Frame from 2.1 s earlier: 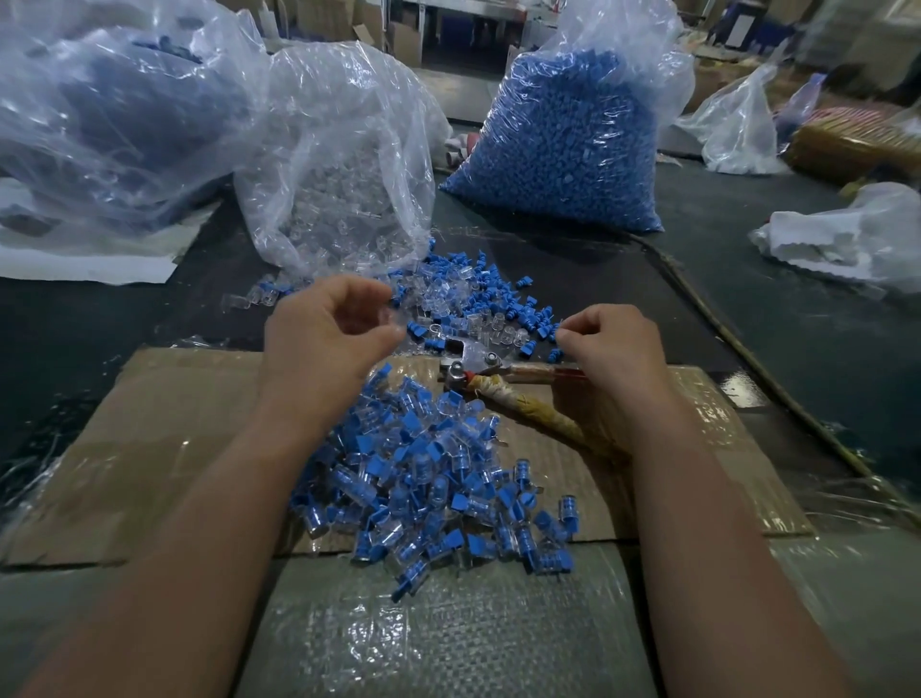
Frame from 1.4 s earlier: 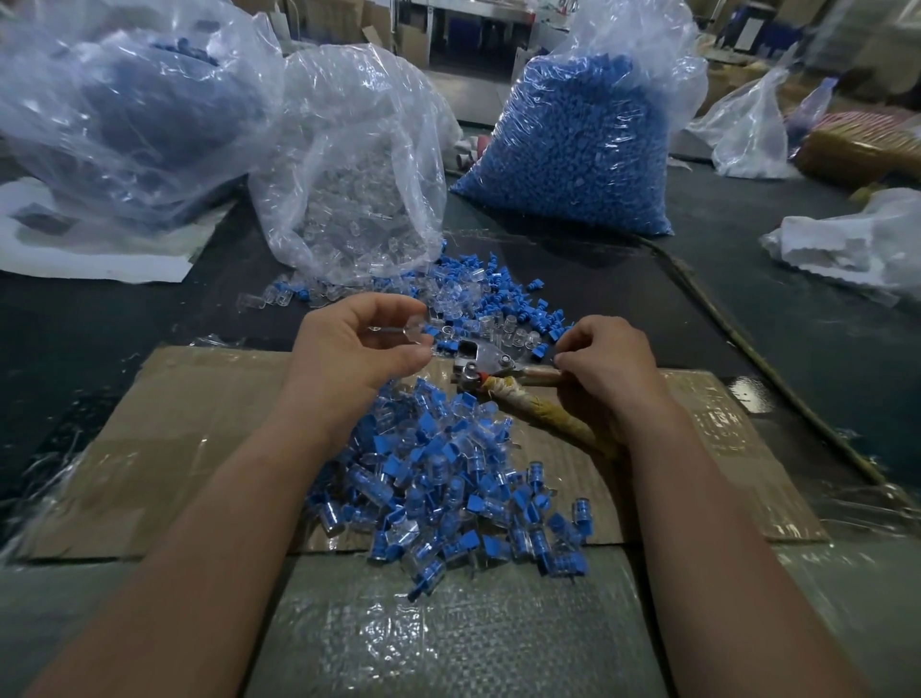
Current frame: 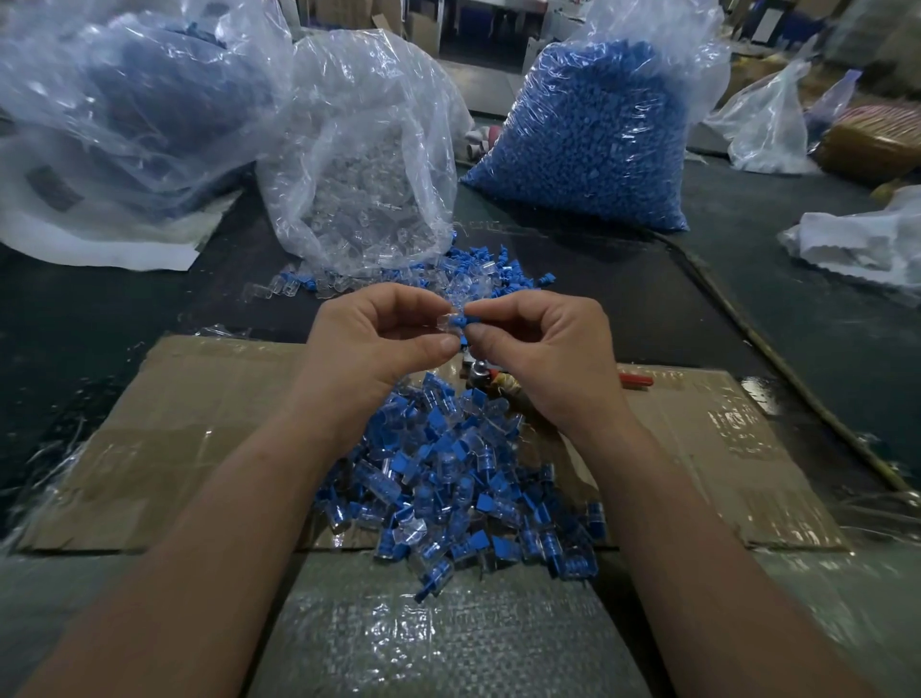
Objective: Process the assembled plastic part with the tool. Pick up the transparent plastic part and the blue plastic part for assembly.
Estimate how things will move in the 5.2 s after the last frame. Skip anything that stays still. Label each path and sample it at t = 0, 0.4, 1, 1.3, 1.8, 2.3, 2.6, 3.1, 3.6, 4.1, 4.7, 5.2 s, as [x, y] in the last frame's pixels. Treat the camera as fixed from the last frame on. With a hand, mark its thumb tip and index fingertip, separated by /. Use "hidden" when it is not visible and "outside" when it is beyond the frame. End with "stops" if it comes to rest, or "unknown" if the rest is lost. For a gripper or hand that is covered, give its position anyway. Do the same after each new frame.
pliers with taped yellow and red handles: [512, 384] [512, 384] [512, 384] [512, 384] [512, 384] [512, 384] [512, 384] [512, 384] [526, 383] [531, 349] [491, 319] [486, 327]
transparent plastic part: [449, 324] [450, 321] [440, 325] [438, 325] [454, 332] [452, 335] [451, 338] [431, 322] [421, 312] [421, 312] [409, 292] [409, 293]
small blue plastic part: [460, 319] [462, 319] [453, 324] [449, 326] [465, 329] [463, 332] [461, 338] [438, 316] [426, 304] [426, 305] [413, 287] [413, 287]
left hand: [461, 350]/[454, 308] [457, 342]/[460, 308] [458, 349]/[455, 313] [452, 340]/[448, 323] [439, 339]/[463, 327] [444, 336]/[464, 324] [459, 345]/[456, 328] [432, 325]/[436, 317] [424, 313]/[418, 302] [421, 309]/[419, 301] [409, 294]/[407, 286] [411, 295]/[410, 287]
right hand: [458, 327]/[456, 306] [463, 323]/[457, 311] [450, 331]/[448, 307] [441, 342]/[441, 314] [448, 349]/[454, 316] [451, 346]/[455, 304] [449, 348]/[449, 304] [504, 337]/[507, 312] [538, 440]/[534, 359] [557, 377]/[545, 364] [482, 345]/[496, 323] [475, 355]/[486, 337]

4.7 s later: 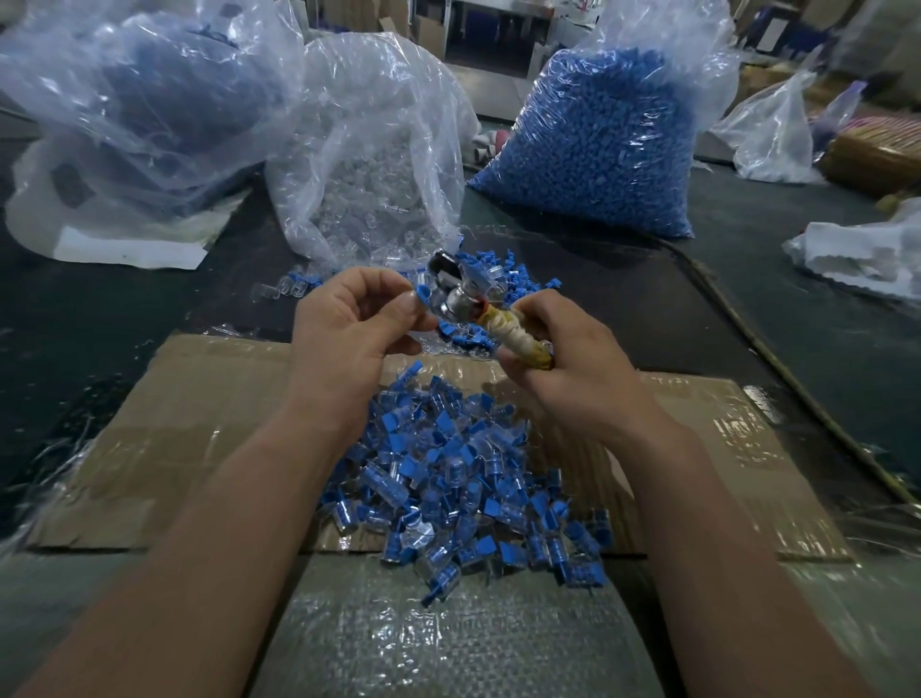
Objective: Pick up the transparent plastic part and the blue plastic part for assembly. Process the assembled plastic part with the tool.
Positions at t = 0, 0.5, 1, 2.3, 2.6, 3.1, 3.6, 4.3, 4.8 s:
pliers with taped yellow and red handles: [502, 325] [496, 333] [491, 335] [529, 381] [527, 388] stops
transparent plastic part: hidden hidden hidden hidden hidden [388, 318] [387, 321] [414, 288] [439, 314]
left hand: [418, 298]/[418, 290] [421, 299]/[421, 291] [419, 298]/[418, 294] [501, 399]/[505, 392] [432, 315]/[432, 315] [385, 297]/[382, 270] [368, 320]/[386, 322] [406, 288]/[426, 274] [435, 324]/[438, 305]
right hand: [490, 350]/[505, 328] [482, 360]/[494, 342] [486, 359]/[489, 348] [516, 422]/[522, 348] [519, 412]/[520, 350] [562, 330]/[560, 328] [595, 310]/[596, 320] [601, 311]/[603, 326] [598, 330]/[588, 326]

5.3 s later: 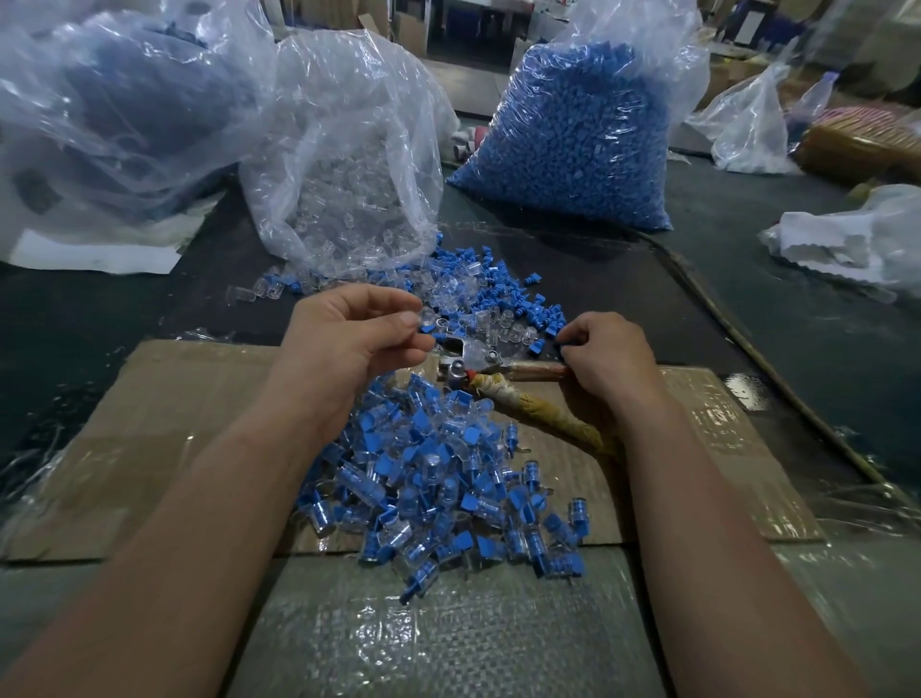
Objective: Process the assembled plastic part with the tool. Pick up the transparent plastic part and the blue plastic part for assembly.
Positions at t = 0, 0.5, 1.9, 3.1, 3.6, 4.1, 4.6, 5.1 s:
transparent plastic part: [424, 315] [423, 315] [439, 331] [442, 336] [440, 336] [444, 338] [425, 324] [420, 322]
small blue plastic part: [558, 343] [549, 296] [450, 329] [453, 333] [451, 333] [452, 337] [432, 320] [427, 316]
left hand: [414, 321]/[421, 306] [416, 319]/[419, 310] [442, 333]/[445, 321] [436, 339]/[443, 331] [446, 346]/[444, 330] [448, 346]/[446, 330] [428, 328]/[425, 322] [419, 324]/[420, 319]
right hand: [565, 343]/[550, 335] [544, 283]/[542, 291] [427, 345]/[441, 319] [446, 344]/[443, 302] [444, 346]/[442, 309] [444, 348]/[440, 308] [521, 344]/[529, 323] [513, 427]/[506, 364]

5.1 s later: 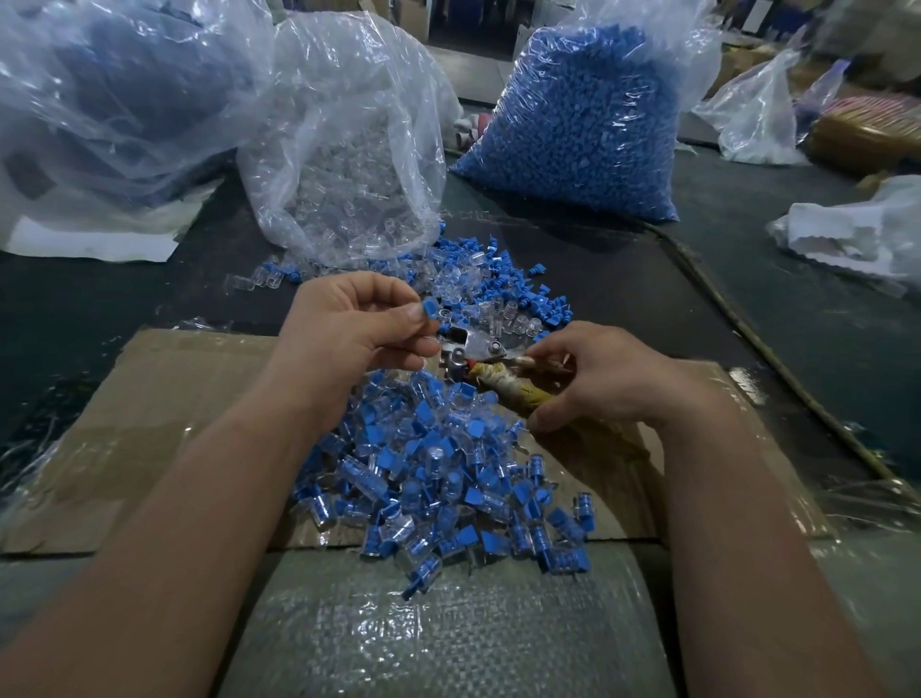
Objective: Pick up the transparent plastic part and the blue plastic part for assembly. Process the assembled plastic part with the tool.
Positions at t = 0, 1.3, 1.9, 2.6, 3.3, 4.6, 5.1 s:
pliers with taped yellow and red handles: [514, 377] [477, 320] [477, 323] [493, 320] [515, 375] stops
transparent plastic part: [423, 312] [406, 288] [402, 291] [375, 273] hidden hidden hidden
small blue plastic part: [430, 307] [411, 282] [406, 285] [380, 268] hidden hidden hidden
transparent plastic part: hidden hidden hidden hidden hidden [386, 262] [407, 295]
left hand: [422, 314]/[423, 309] [408, 290]/[411, 282] [403, 291]/[408, 286] [375, 276]/[367, 266] [449, 354]/[460, 356] [377, 260]/[388, 254] [395, 297]/[401, 286]
right hand: [516, 421]/[509, 356] [469, 346]/[477, 334] [468, 350]/[468, 331] [494, 357]/[493, 332] [507, 416]/[503, 340] [565, 311]/[557, 312] [594, 315]/[591, 312]

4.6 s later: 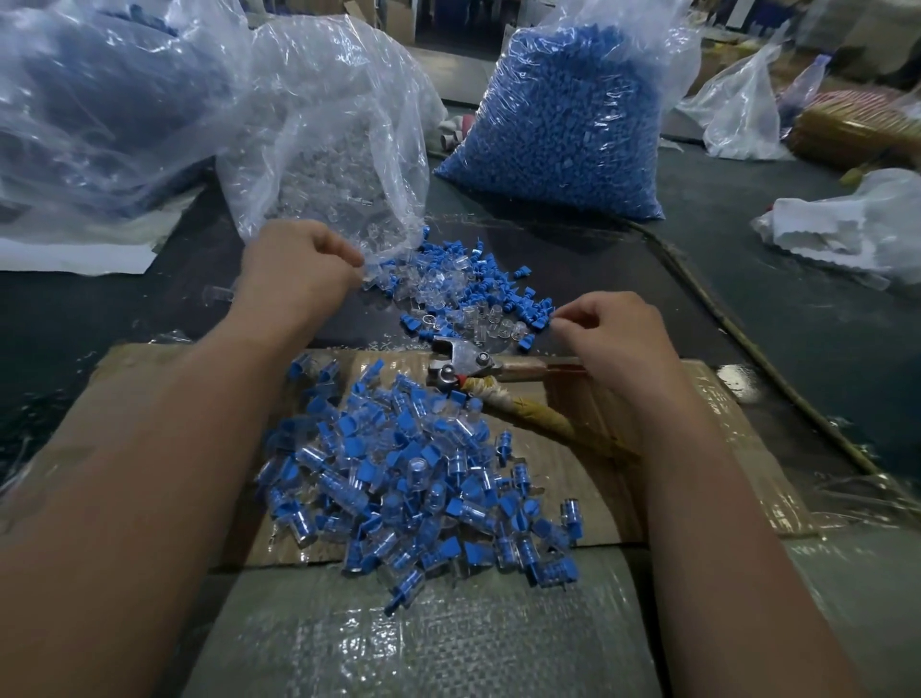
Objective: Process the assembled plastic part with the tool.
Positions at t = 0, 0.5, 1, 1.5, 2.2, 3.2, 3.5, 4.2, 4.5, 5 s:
transparent plastic part: [366, 269] [385, 303] [395, 309] [404, 312] [412, 315] [414, 316] [417, 318] [427, 329] stops
small blue plastic part: hidden hidden hidden hidden hidden [551, 314] [485, 312] [434, 325] [432, 318] [439, 327]
left hand: [357, 268]/[367, 261] [374, 305]/[378, 295] [388, 311]/[390, 299] [396, 316]/[396, 304] [406, 321]/[403, 309] [408, 321]/[404, 313] [412, 324]/[409, 316] [432, 332]/[428, 324] [430, 327]/[428, 317] [420, 334]/[428, 328]
right hand: [549, 314]/[541, 315] [579, 316]/[576, 314] [515, 327]/[516, 299] [518, 311]/[520, 313] [518, 307]/[520, 314] [559, 302]/[540, 297] [479, 322]/[481, 305] [430, 323]/[437, 326] [416, 329]/[423, 288] [428, 343]/[430, 283]

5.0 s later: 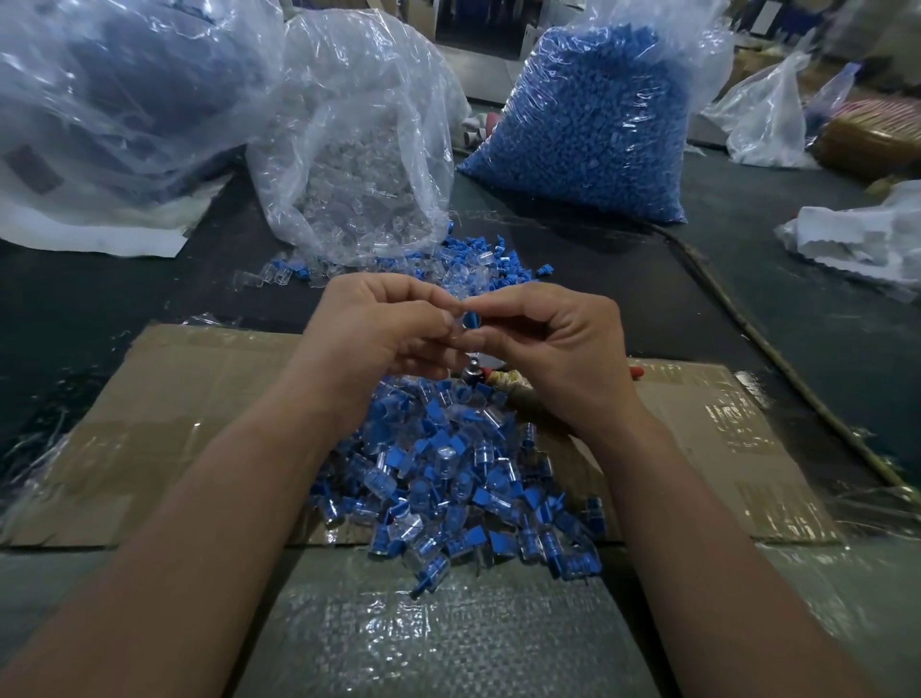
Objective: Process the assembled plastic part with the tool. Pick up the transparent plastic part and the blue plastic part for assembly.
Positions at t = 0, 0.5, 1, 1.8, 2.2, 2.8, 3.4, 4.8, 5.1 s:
pliers with taped yellow and red handles: [512, 380] [512, 380] [512, 380] [526, 342] [508, 304] [494, 312] [490, 317] [523, 382] [526, 385]
transparent plastic part: [459, 322] [463, 328] [443, 311] [432, 304] [430, 287] [420, 273] [414, 278] hidden hidden
small blue plastic part: [471, 319] [473, 328] [450, 307] [438, 300] [436, 281] [424, 268] [419, 272] hidden hidden
left hand: [450, 326]/[459, 319] [467, 334]/[465, 327] [444, 313]/[445, 312] [431, 304]/[432, 298] [430, 289]/[431, 282] [424, 274]/[422, 266] [418, 276]/[421, 272] [440, 317]/[441, 310] [432, 305]/[441, 272]
right hand: [458, 334]/[464, 276] [460, 338]/[462, 296] [539, 380]/[540, 335] [544, 367]/[537, 357] [519, 342]/[511, 312] [510, 357]/[495, 324] [507, 358]/[488, 338] [517, 369]/[518, 352] [536, 335]/[534, 337]

